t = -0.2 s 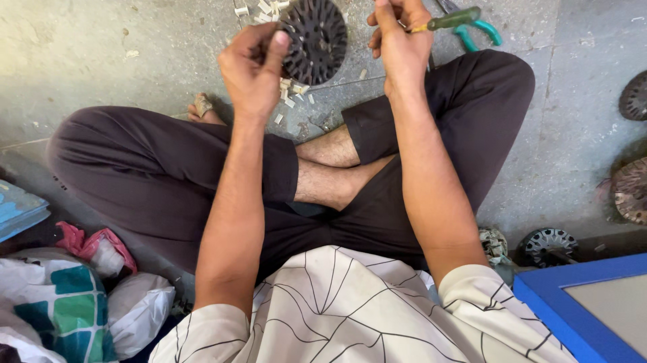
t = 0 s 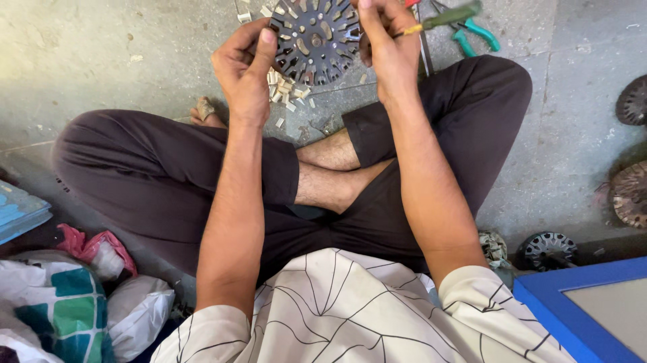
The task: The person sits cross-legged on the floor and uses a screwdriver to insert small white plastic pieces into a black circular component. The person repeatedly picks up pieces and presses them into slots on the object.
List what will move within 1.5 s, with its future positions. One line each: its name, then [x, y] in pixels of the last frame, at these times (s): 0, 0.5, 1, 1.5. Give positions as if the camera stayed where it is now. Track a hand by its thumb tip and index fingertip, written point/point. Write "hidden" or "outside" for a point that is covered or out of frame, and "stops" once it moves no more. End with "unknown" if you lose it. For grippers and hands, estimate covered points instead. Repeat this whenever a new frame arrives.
black slotted circular stator with shaft: [313, 38] [316, 33] [294, 23] [212, 22]
small green-handled screwdriver: [441, 19] [334, 117] [513, 32] outside
left hand: [270, 31]/[272, 19] [273, 29]/[280, 16] [247, 11]/[270, 5] [219, 11]/outside
right hand: [364, 4]/[355, 9] [307, 46]/[311, 24] outside [505, 12]/outside

